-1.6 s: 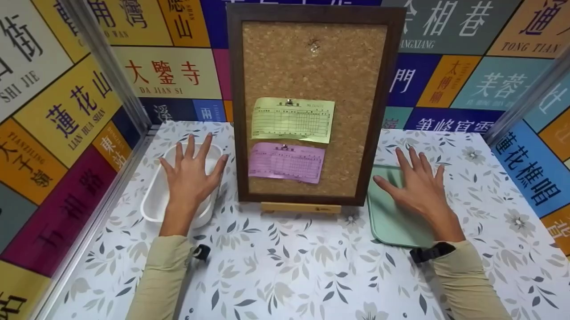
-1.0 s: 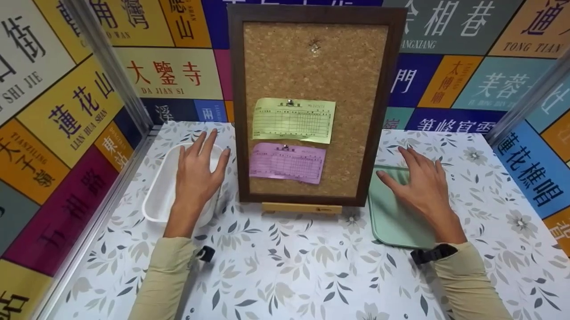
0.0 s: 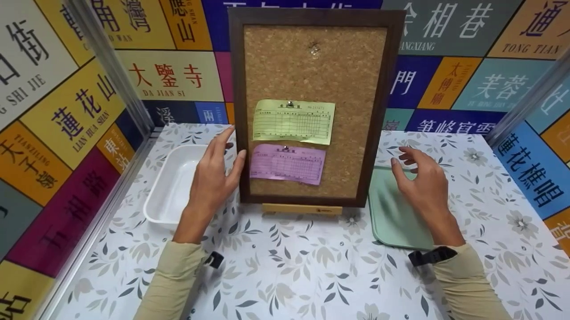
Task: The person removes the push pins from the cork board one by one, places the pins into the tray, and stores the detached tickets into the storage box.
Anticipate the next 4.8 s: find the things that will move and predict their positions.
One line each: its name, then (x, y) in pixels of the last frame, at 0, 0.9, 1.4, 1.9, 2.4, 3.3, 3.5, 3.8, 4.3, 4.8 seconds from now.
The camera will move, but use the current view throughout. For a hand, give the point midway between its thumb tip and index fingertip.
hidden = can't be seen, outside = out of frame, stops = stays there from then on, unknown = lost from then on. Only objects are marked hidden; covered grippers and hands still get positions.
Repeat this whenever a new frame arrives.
left hand: (244, 135) (256, 143) (258, 144) (258, 144) (258, 144) (256, 152) stops
right hand: (401, 150) (397, 147) (373, 146) (333, 150) (307, 151) (295, 147) stops

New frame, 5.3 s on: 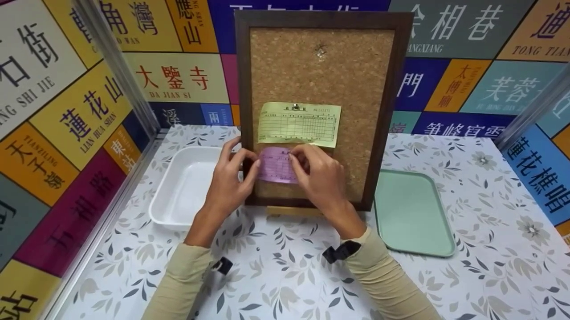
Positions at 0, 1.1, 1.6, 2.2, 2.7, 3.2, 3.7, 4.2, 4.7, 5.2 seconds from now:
pink paper ticket: (288, 166) (284, 166) (287, 166) (287, 166) (284, 165) (278, 164) (270, 166) (264, 167) (249, 172) (231, 179)
metal push pin: (290, 152) (291, 156) (298, 157) (313, 164) (339, 167) (368, 168) (389, 174) (399, 173) stops
left hand: (264, 157) (263, 157) (261, 157) (257, 154) (255, 153) (249, 151) (241, 148) (236, 147) (224, 142) (217, 140)
right hand: (298, 151) (301, 156) (307, 156) (322, 164) (349, 166) (375, 167) (395, 173) (407, 172) stops

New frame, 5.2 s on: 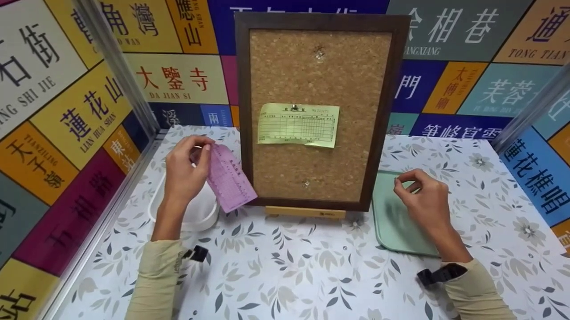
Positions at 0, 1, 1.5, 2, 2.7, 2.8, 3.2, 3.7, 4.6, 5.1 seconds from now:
pink paper ticket: (230, 178) (205, 188) (198, 188) (203, 191) (193, 201) stops
metal push pin: (396, 178) (392, 183) (386, 201) (387, 204) (390, 202) (390, 203) hidden hidden hidden hidden
left hand: (216, 140) (205, 149) (195, 151) (204, 157) (220, 144) (223, 142) (240, 137) (255, 131) (264, 123) (268, 121)
right hand: (403, 176) (398, 182) (392, 198) (394, 202) (395, 197) (395, 192) (393, 172) (388, 156) (351, 131) (329, 125)

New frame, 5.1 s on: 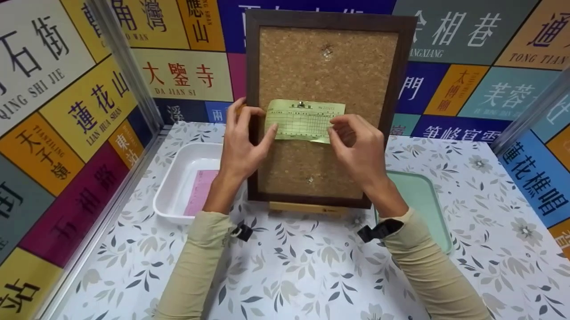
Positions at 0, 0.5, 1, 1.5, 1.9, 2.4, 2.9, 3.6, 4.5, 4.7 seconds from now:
metal push pin: (302, 104) (302, 104) (302, 104) (302, 104) (302, 105) (299, 105) (300, 108) (307, 108) (328, 115) (334, 117)
left hand: (275, 117) (274, 118) (273, 120) (274, 120) (273, 120) (273, 119) (273, 119) (272, 118) (266, 121) (264, 122)
right hand: (335, 122) (317, 109) (311, 104) (309, 102) (308, 102) (306, 103) (306, 105) (314, 107) (335, 115) (340, 116)

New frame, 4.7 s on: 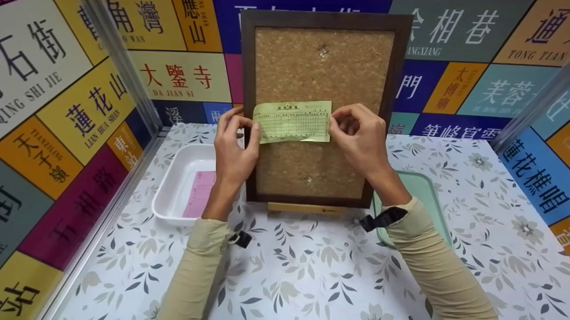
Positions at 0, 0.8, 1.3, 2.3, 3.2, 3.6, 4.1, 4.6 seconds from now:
yellow-green paper ticket: (291, 122) (281, 126) (275, 129) (260, 148) (245, 159) (235, 161) (227, 165) (218, 166)
metal push pin: (331, 116) (353, 126) (378, 135) (405, 158) (408, 159) (407, 160) (404, 162) (403, 164)
left hand: (261, 123) (251, 128) (246, 130) (233, 126) (229, 126) (227, 126) (221, 128) (213, 129)
right hand: (337, 116) (360, 124) (384, 134) (411, 156) (415, 157) (413, 159) (410, 162) (409, 163)

